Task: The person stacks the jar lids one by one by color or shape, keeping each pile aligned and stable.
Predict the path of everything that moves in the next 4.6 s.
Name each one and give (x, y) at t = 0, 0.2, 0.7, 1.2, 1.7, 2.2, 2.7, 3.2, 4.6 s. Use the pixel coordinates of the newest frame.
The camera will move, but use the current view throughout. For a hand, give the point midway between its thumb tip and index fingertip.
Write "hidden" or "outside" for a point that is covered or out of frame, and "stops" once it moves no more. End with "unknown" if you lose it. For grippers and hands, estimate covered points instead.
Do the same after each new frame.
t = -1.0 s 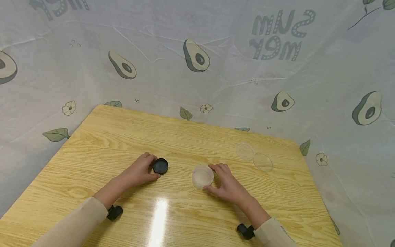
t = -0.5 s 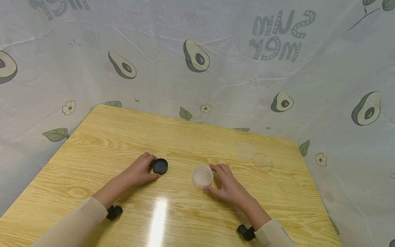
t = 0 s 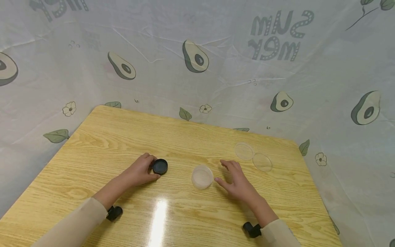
clear round lid: (262, 162) (262, 162) (262, 162) (262, 162) (261, 161) (262, 161) (260, 163) (252, 173) (246, 187)
right hand: (222, 170) (234, 164) (262, 154) (267, 158) (267, 162) (267, 162) (265, 164) (258, 173) (250, 187)

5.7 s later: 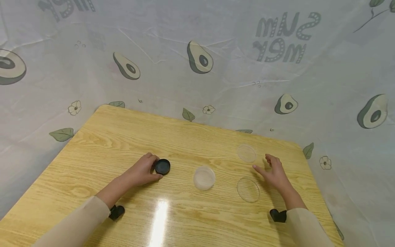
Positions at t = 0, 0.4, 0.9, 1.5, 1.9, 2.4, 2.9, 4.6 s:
frosted translucent round lid: (247, 153) (247, 153) (247, 153) (247, 154) (247, 154) (250, 160) (250, 168) (250, 187)
right hand: (263, 160) (261, 157) (254, 155) (253, 155) (253, 156) (257, 161) (256, 169) (257, 189)

